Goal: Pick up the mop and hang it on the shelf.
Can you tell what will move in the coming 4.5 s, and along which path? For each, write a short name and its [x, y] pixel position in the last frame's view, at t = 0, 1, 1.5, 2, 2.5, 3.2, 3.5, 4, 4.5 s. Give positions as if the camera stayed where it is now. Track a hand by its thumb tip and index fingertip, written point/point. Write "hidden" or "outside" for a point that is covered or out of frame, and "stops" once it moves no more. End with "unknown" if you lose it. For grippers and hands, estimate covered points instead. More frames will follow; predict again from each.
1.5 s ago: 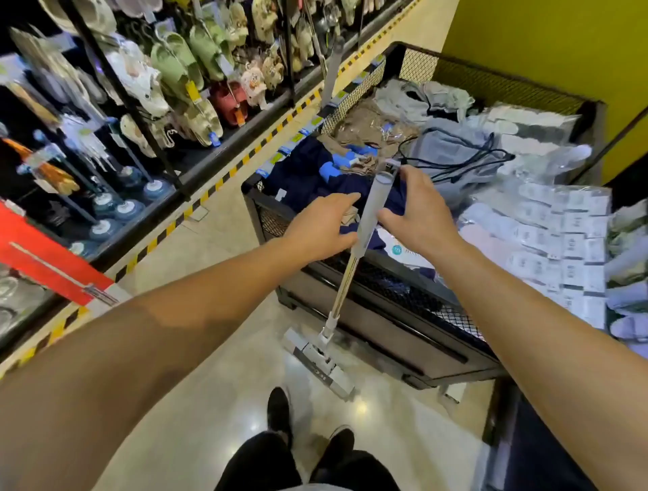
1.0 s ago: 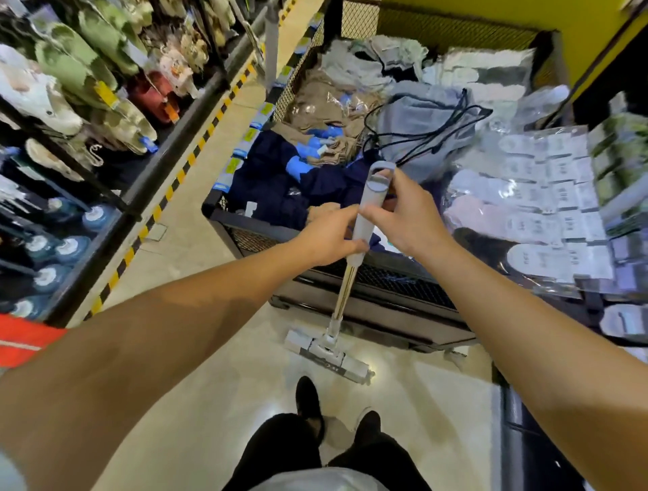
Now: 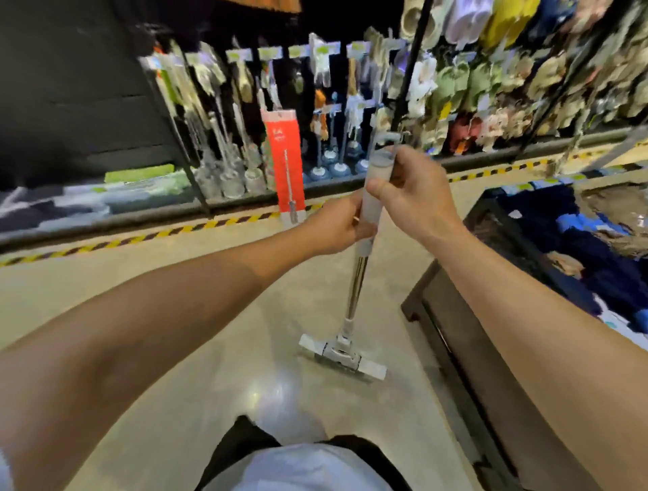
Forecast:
white sponge mop with steel pole: [358, 278] outside outside outside outside outside outside outside outside
left hand: [374, 229]/[374, 203] outside outside outside outside outside outside outside outside
right hand: [367, 179]/[370, 162] outside outside outside outside outside outside outside outside

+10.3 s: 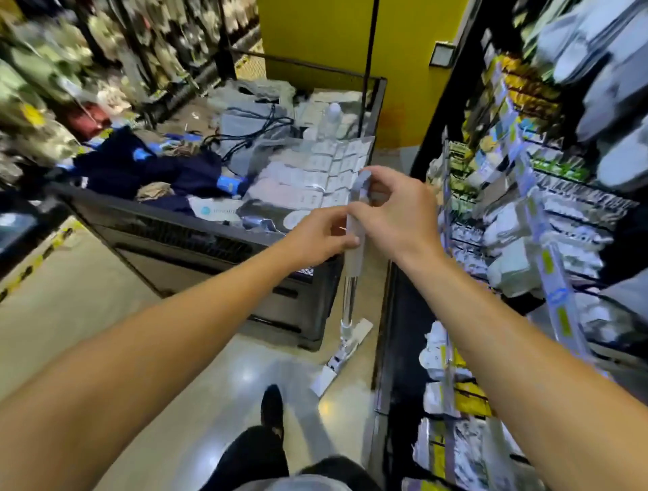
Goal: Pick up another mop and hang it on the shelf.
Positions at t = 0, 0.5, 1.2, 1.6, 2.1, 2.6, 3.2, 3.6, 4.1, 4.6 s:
white sponge mop with steel pole: [350, 289] [208, 348] outside outside hidden hidden hidden hidden hidden hidden
left hand: [357, 239]/[363, 226] [118, 345]/[109, 331] outside unknown
right hand: [356, 202]/[355, 183] outside unknown

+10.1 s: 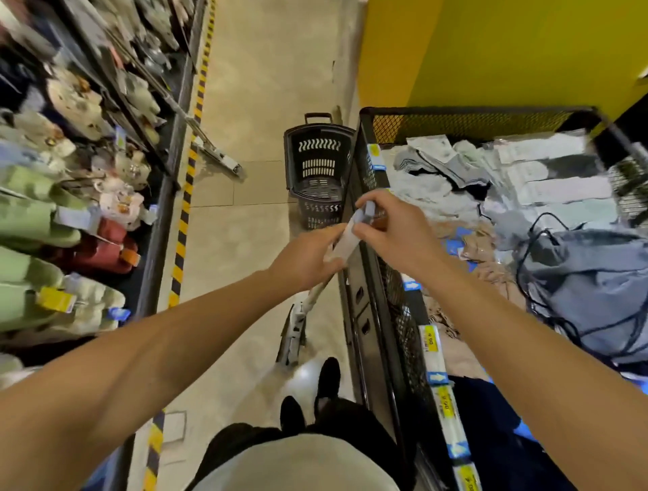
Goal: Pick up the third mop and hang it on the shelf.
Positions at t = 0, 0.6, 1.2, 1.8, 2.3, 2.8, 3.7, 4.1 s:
white sponge mop with steel pole: [321, 284] [263, 282] [172, 334] outside outside hidden hidden hidden
left hand: [345, 260]/[351, 227] [240, 242]/[235, 234] [105, 341]/[84, 322] outside unknown
right hand: [353, 225]/[357, 207] [213, 209]/[202, 193] outside unknown

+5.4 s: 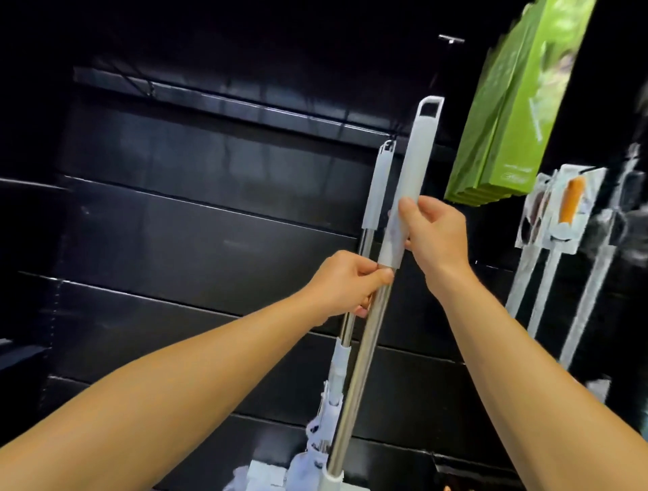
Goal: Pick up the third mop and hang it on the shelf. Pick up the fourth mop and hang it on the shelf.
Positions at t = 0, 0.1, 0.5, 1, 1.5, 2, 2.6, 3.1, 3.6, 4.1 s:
white sponge mop with steel pole: [367, 349] [373, 329] [385, 286] [382, 283] [372, 279] [367, 290] [361, 293] [361, 293] hidden hidden
left hand: [390, 272]/[391, 280] [397, 254]/[398, 264] [405, 211]/[404, 226] [395, 222]/[394, 232] [385, 231]/[377, 217] [377, 243]/[371, 218] [372, 346]/[375, 318] outside unknown
right hand: [400, 196]/[392, 214] [410, 178]/[405, 204] [417, 147]/[409, 168] [400, 170]/[395, 184] [382, 193]/[400, 166] [382, 199]/[396, 172] [404, 369]/[413, 339] outside unknown

